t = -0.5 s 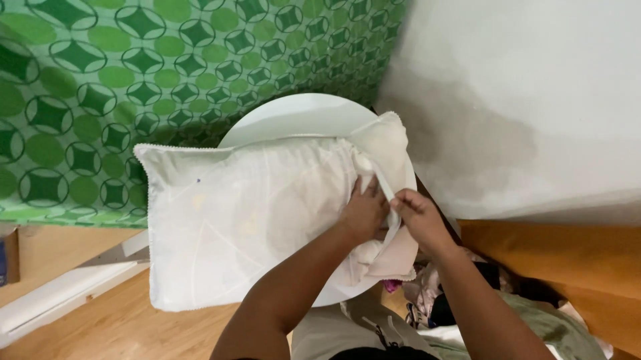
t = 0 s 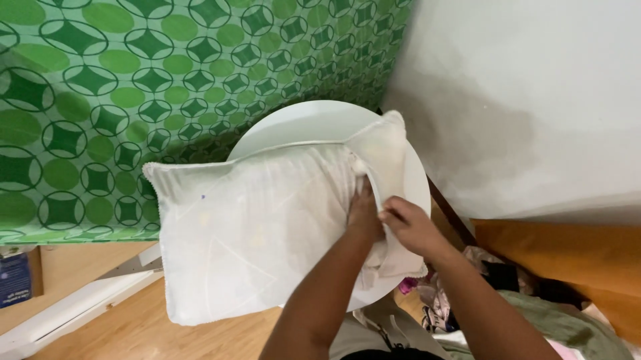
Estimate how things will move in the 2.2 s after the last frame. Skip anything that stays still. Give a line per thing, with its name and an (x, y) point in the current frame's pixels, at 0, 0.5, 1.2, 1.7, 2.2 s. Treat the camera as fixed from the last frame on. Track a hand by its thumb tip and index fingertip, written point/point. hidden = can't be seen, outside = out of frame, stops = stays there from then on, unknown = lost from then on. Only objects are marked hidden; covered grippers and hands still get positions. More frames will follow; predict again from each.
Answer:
white pillow in pillowcase: (283, 228) (280, 220) (297, 187) (285, 184) (281, 183)
left hand: (387, 225)/(389, 184) (354, 209)/(332, 210) (368, 153)/(365, 159) (366, 227)/(351, 224) (351, 215)/(348, 218)
right hand: (381, 216)/(387, 216) (376, 202)/(378, 204) (373, 178)/(368, 174) (366, 192)/(356, 185) (356, 215)/(358, 192)

